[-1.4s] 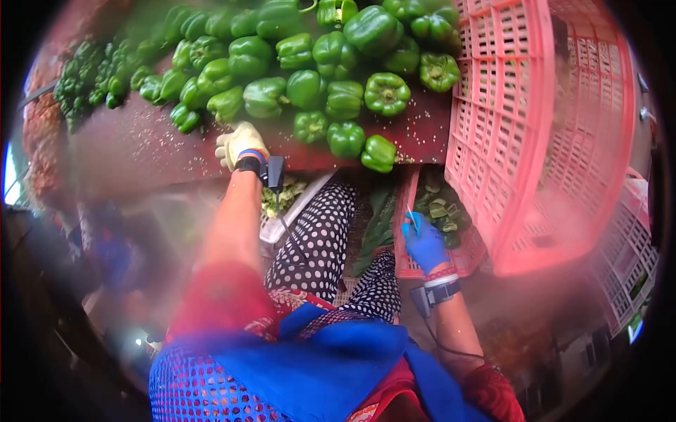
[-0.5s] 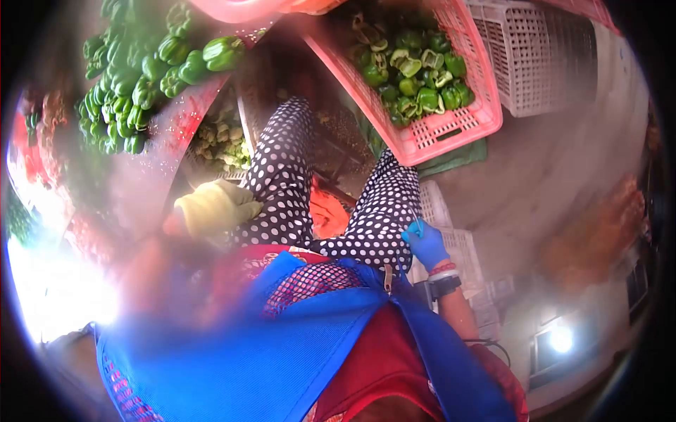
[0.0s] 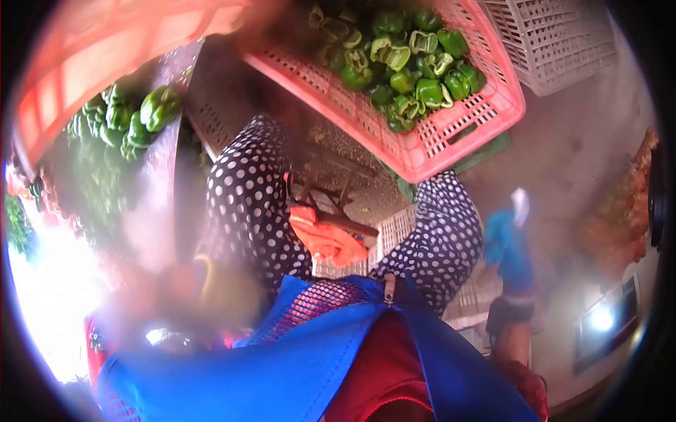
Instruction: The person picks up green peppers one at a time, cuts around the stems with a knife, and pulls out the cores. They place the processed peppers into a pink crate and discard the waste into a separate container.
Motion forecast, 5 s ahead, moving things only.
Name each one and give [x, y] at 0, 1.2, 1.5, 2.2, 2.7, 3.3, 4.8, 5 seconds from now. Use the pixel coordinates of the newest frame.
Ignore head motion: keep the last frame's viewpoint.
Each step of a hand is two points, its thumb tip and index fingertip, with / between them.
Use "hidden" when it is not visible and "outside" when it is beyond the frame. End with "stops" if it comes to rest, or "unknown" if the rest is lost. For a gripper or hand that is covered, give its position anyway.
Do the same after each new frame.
curved knife with wooden handle: [518, 216] [399, 235] [383, 221] [347, 175] [433, 146] [413, 125] [448, 180] [470, 138]
green bell pepper: [161, 108] [161, 108] [161, 108] [299, 167] [390, 107] [405, 132] [365, 136] [333, 118]
left hand: [253, 304]/[250, 311] [177, 370]/[182, 363] [138, 259]/[131, 242] [277, 215]/[319, 198] [396, 167]/[409, 124] [412, 194]/[410, 147] [348, 198]/[389, 133] [290, 151]/[345, 105]
right hand: [500, 235]/[486, 229] [393, 232]/[384, 214] [368, 215]/[364, 199] [298, 198]/[310, 135] [414, 139]/[452, 102] [407, 131]/[446, 97] [465, 179]/[436, 114] [443, 130]/[458, 78]

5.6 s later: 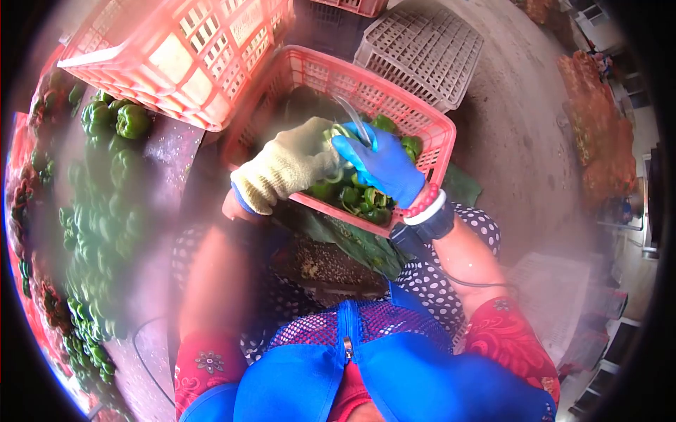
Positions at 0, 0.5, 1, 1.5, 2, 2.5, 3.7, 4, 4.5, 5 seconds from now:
curved knife with wooden handle: [361, 131] [385, 155] [396, 154] [369, 140] [332, 156] [380, 134] [348, 159] [371, 163] [384, 148] [398, 127]
green bell pepper: [338, 142] [352, 164] [354, 154] hidden hidden hidden hidden hidden hidden hidden
green bell pepper: [133, 233] [133, 233] [133, 233] [133, 233] [155, 191] [326, 134] [337, 144] [322, 130] [347, 152] [283, 124]
left hand: [343, 154]/[334, 135] [366, 163]/[359, 156] [312, 90]/[335, 103] [173, 285]/[167, 287] [173, 201]/[145, 182] [331, 164]/[326, 120] [355, 166]/[344, 141] [345, 157]/[326, 129] [356, 173]/[343, 127] [267, 122]/[300, 98]
right hand: [337, 140]/[336, 138] [356, 180]/[351, 119] [374, 158]/[350, 124] [349, 163]/[357, 131] [313, 174]/[312, 160] [361, 129]/[331, 110] [344, 164]/[362, 111] [364, 163]/[364, 123] [362, 153]/[348, 112] [380, 112]/[361, 106]

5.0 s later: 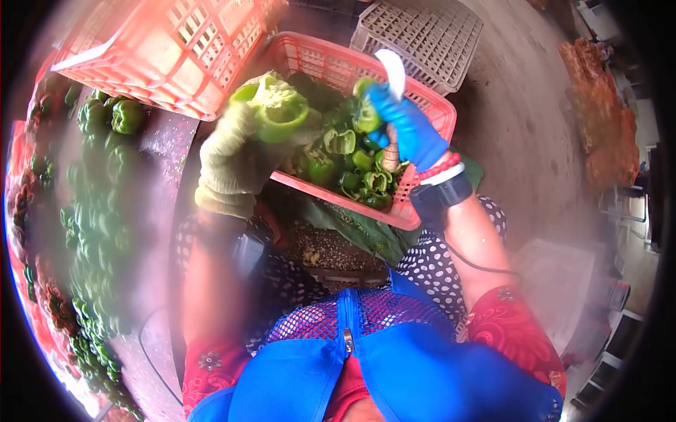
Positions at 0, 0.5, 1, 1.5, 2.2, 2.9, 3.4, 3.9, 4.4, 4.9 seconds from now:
curved knife with wooden handle: [394, 108] [363, 119] [384, 139] [388, 136] [378, 143] [399, 124] [343, 143] [349, 137] [357, 136] [355, 141]
green bell pepper: [272, 108] [339, 116] [351, 140] [352, 140] [345, 133] hidden hidden hidden hidden hidden
green bell pepper: hidden hidden hidden hidden hidden [105, 204] [139, 187] [340, 118] [338, 116] [344, 126]
left hand: [253, 105]/[289, 81] [346, 130]/[329, 106] [358, 137]/[336, 134] [358, 137]/[346, 137] [281, 79]/[298, 82] [132, 206]/[108, 188] [130, 159]/[144, 141] [311, 98]/[335, 106] [356, 138]/[321, 108] [353, 142]/[329, 120]
right hand: [374, 93]/[355, 87] [338, 121]/[335, 93] [358, 143]/[342, 112] [378, 127]/[341, 111] [366, 112]/[333, 129] [410, 86]/[388, 86] [320, 152]/[310, 126] [346, 150]/[353, 103] [350, 148]/[368, 94] [343, 151]/[353, 97]

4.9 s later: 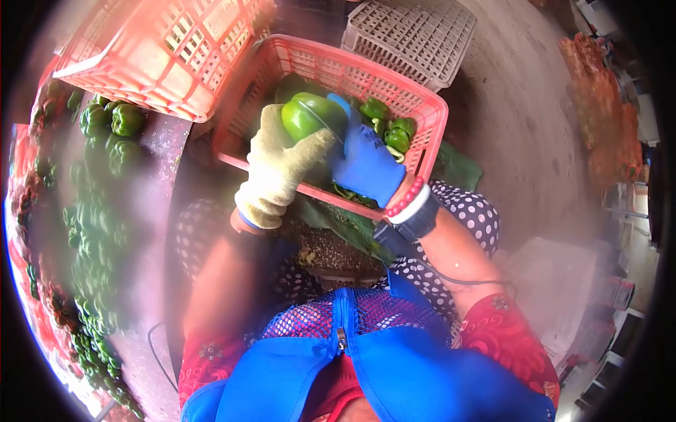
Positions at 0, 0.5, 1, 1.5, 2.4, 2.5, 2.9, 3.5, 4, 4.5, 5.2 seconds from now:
curved knife with wooden handle: [336, 137] [382, 148] [353, 124] [372, 109] [369, 119] [367, 117] [351, 132] [335, 141] [357, 111] [361, 151] [302, 143]
green bell pepper: [313, 119] [251, 139] [317, 144] [298, 129] [335, 107] [332, 118] [311, 141] [311, 138] [301, 124] hidden hidden
green bell pepper: hidden hidden hidden hidden hidden hidden hidden hidden hidden [117, 242] [207, 144]
left hand: [327, 136]/[306, 116] [255, 159]/[253, 126] [317, 163]/[320, 118] [272, 137]/[289, 100] [326, 130]/[314, 97] [330, 136]/[317, 112] [325, 150]/[319, 133] [273, 109]/[303, 115] [314, 132]/[309, 117] [128, 245]/[124, 258] [217, 155]/[227, 131]
right hand: [324, 147]/[333, 93] [353, 150]/[355, 109] [309, 153]/[317, 97] [362, 85]/[340, 96] [358, 107]/[336, 98] [347, 117]/[332, 100] [324, 140]/[311, 116] [329, 122]/[299, 125] [338, 112]/[338, 104] [349, 103]/[333, 105] [283, 164]/[277, 119]

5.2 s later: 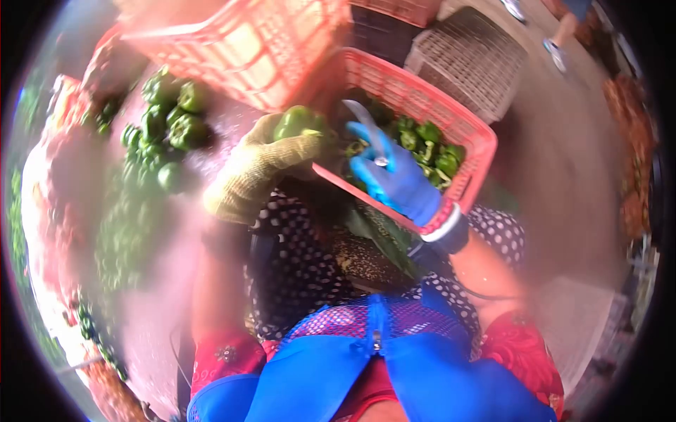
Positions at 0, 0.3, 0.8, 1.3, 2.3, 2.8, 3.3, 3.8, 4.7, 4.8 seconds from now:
curved knife with wooden handle: [376, 148] [393, 152] [388, 156] [419, 136] [480, 131] [451, 131] [410, 130] [389, 139] [397, 159] [402, 157]
green bell pepper: [300, 129] [373, 131] [372, 139] hidden hidden [424, 113] [385, 114] [365, 110] [361, 102] [330, 79]
left hand: [312, 139]/[316, 123] [387, 146]/[387, 134] [379, 151]/[370, 141] [316, 99]/[316, 116] [372, 111]/[367, 101] [423, 120]/[411, 99] [374, 116]/[390, 112] [373, 122]/[363, 105] [360, 104]/[361, 94] [344, 88]/[347, 79]
right hand: [357, 163]/[357, 123] [385, 157]/[389, 116] [384, 157]/[389, 120] [402, 138]/[402, 139] [461, 121]/[458, 123] [448, 112]/[427, 104] [387, 149]/[402, 91] [385, 144]/[395, 99] [390, 160]/[391, 138] [387, 160]/[391, 136]

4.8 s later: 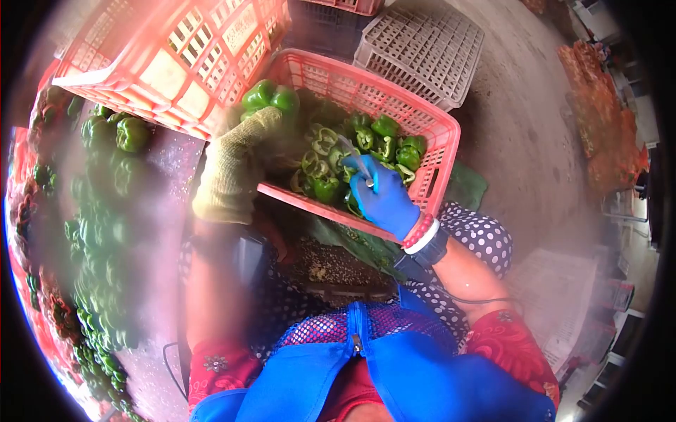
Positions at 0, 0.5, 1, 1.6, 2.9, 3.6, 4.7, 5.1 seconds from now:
curved knife with wooden handle: [364, 172] [368, 152] [388, 134] [375, 137] [380, 151] [358, 160] [338, 178] [342, 168]
green bell pepper: [270, 103] [334, 164] [285, 133] [344, 135] [346, 154] hidden hidden hidden
green bell pepper: hidden hidden hidden hidden hidden [101, 272] [318, 169] [330, 158]
left hand: [289, 116]/[291, 98] [340, 189]/[339, 139] [256, 140]/[287, 102] [353, 150]/[334, 121] [339, 146]/[359, 138] [152, 278]/[168, 273] [334, 193]/[333, 163] [345, 179]/[320, 156]
right hand: [348, 178]/[349, 150] [335, 180]/[329, 153] [369, 125]/[349, 117] [357, 138]/[350, 126] [360, 159]/[344, 147] [336, 160]/[339, 156] [333, 189]/[344, 133] [343, 184]/[357, 130]

